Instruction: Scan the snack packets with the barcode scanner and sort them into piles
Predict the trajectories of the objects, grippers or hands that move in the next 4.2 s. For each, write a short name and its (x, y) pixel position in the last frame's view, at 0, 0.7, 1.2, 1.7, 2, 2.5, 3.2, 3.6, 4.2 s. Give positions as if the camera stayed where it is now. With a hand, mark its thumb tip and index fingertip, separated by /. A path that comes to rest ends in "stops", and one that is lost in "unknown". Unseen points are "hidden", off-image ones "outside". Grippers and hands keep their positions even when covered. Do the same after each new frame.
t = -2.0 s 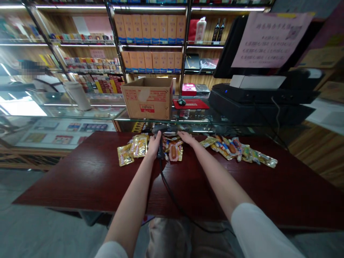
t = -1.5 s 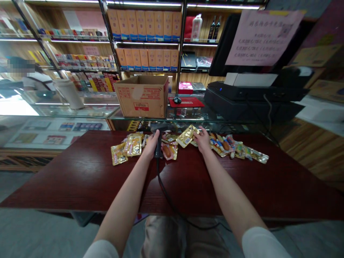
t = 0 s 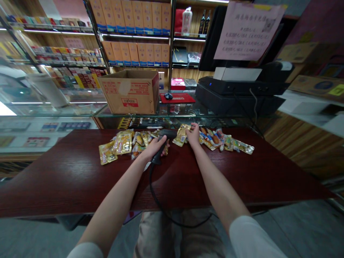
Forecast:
black barcode scanner: (163, 138) (141, 132) (141, 132) (156, 136) (160, 136) (154, 136) (142, 133) (140, 132) (149, 133)
gold foil snack packet: (182, 135) (191, 135) (190, 135) hidden hidden hidden hidden hidden hidden
gold foil snack packet: hidden (161, 134) (161, 134) (177, 127) (174, 127) (185, 130) (190, 134) (190, 135) hidden
blue-wrapped sausage stick: hidden hidden hidden hidden hidden hidden hidden (155, 134) (177, 136)
left hand: (168, 135)/(168, 144) (143, 123)/(146, 131) (143, 123)/(145, 130) (160, 129)/(162, 139) (164, 131)/(166, 142) (158, 128)/(160, 137) (143, 123)/(148, 130) (141, 123)/(145, 131) (151, 124)/(155, 133)
right hand: (186, 129)/(191, 123) (187, 135)/(189, 130) (171, 134)/(170, 133) (185, 125)/(184, 122) (182, 127)/(180, 121) (188, 128)/(190, 121) (187, 134)/(186, 130) (160, 133)/(155, 130) (182, 135)/(182, 132)

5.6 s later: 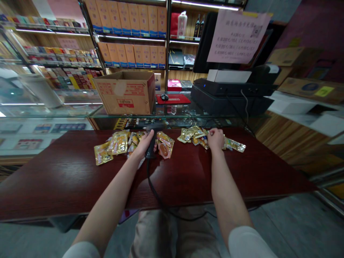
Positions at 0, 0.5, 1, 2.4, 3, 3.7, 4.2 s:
black barcode scanner: (152, 138) (135, 133) (136, 133) (160, 138) (159, 137) (140, 135) (148, 136)
blue-wrapped sausage stick: hidden (148, 129) (148, 128) (178, 131) (179, 128) hidden hidden
gold foil snack packet: hidden hidden hidden hidden hidden (185, 136) (176, 132)
left hand: (154, 128)/(159, 138) (136, 124)/(141, 132) (136, 124)/(142, 131) (163, 134)/(165, 143) (161, 132)/(163, 142) (144, 125)/(148, 134) (152, 128)/(154, 136)
right hand: (210, 133)/(209, 132) (172, 130)/(169, 129) (154, 131)/(155, 128) (183, 124)/(182, 136) (188, 123)/(186, 132) (189, 130)/(189, 127) (174, 137)/(178, 132)

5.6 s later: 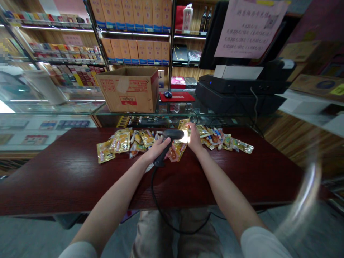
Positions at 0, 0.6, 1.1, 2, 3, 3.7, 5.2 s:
black barcode scanner: (169, 140) (160, 136) (157, 134) hidden (163, 136) (163, 135) (153, 135)
gold foil snack packet: (184, 130) (215, 134) (213, 133) hidden hidden hidden hidden
gold foil snack packet: (180, 149) (180, 149) (180, 149) (179, 140) (188, 124) (198, 122) (203, 133)
left hand: (172, 137)/(172, 146) (164, 128)/(166, 137) (159, 126)/(164, 135) unknown
right hand: (186, 134)/(184, 124) (209, 129)/(212, 129) (185, 135)/(183, 134) (178, 135)/(182, 132) (195, 131)/(194, 130) (199, 132)/(196, 128) (176, 139)/(175, 136)

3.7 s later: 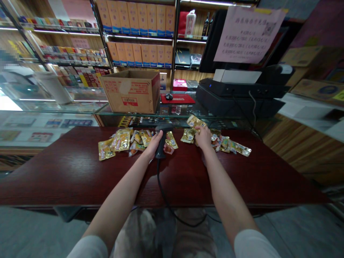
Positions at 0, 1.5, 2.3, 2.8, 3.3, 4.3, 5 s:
black barcode scanner: (162, 135) (152, 134) (167, 138) (156, 136) (146, 133) (159, 134) (165, 135)
gold foil snack packet: (196, 123) (201, 135) (201, 135) hidden hidden hidden hidden
gold foil snack packet: (171, 140) (172, 134) (185, 128) (203, 127) (201, 133) hidden hidden
orange sausage snack packet: (168, 148) (168, 148) (168, 148) (168, 148) (168, 148) (183, 132) (180, 130)
left hand: (163, 129)/(168, 138) (156, 127)/(157, 134) (170, 134)/(171, 142) (160, 128)/(162, 137) (149, 124)/(152, 133) (161, 128)/(166, 137) (167, 129)/(172, 138)
right hand: (197, 133)/(194, 129) (175, 140)/(174, 137) (189, 124)/(180, 126) (204, 130)/(209, 124) (196, 133)/(198, 130) (187, 126)/(182, 131) (182, 129)/(183, 134)

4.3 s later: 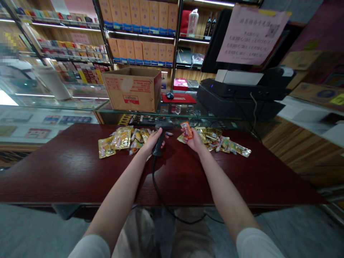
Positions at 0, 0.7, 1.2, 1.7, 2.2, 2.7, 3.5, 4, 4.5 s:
black barcode scanner: (161, 133) (167, 134) (166, 134) (151, 131) (147, 130) (146, 131) (163, 134) (162, 133) (165, 135)
orange sausage snack packet: (187, 131) (184, 130) (183, 131) (208, 134) (211, 135) (214, 136) stops
blue-wrapped sausage stick: (168, 133) (168, 133) (168, 133) (168, 133) (168, 133) (162, 132) (183, 130) stops
left hand: (163, 127)/(168, 136) (169, 128)/(173, 137) (169, 128)/(172, 138) (152, 122)/(156, 130) (148, 120)/(153, 128) (148, 122)/(153, 131) (165, 127)/(169, 138) (164, 125)/(168, 135) (167, 129)/(169, 138)
right hand: (188, 126)/(183, 130) (183, 128)/(184, 133) (182, 131)/(182, 131) (202, 133)/(208, 130) (209, 133)/(207, 129) (168, 134)/(168, 134) (190, 125)/(186, 137) (185, 130)/(187, 130) (185, 131)/(186, 131)

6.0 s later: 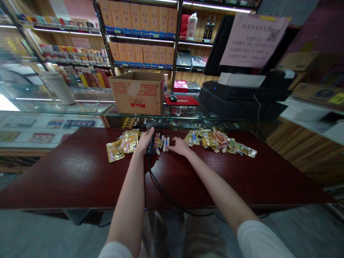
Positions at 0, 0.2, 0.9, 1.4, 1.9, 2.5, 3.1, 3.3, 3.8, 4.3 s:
black barcode scanner: (150, 134) (149, 133) (161, 136) (169, 137) (170, 136) (175, 139) (150, 135) (145, 132) (152, 136) (156, 135)
blue-wrapped sausage stick: (168, 143) (173, 140) (185, 135) (189, 134) (187, 132) (190, 136) (201, 134) hidden hidden hidden
blue-wrapped sausage stick: (164, 145) (164, 145) (164, 145) (164, 145) (164, 145) (164, 145) (164, 145) (164, 145) (168, 144) (176, 142)
left hand: (155, 126)/(157, 135) (153, 125)/(156, 134) (165, 127)/(167, 137) (172, 132)/(174, 142) (172, 131)/(174, 141) (177, 135)/(178, 143) (154, 127)/(154, 133) (149, 124)/(150, 130) (157, 128)/(158, 135) (160, 126)/(161, 134)
right hand: (167, 145)/(172, 141) (175, 143)/(177, 143) (186, 139)/(188, 135) (191, 137)/(189, 133) (190, 131)/(188, 138) (190, 133)/(189, 142) (202, 137)/(200, 135) (188, 138)/(187, 133) (167, 148)/(170, 141) (184, 138)/(181, 137)

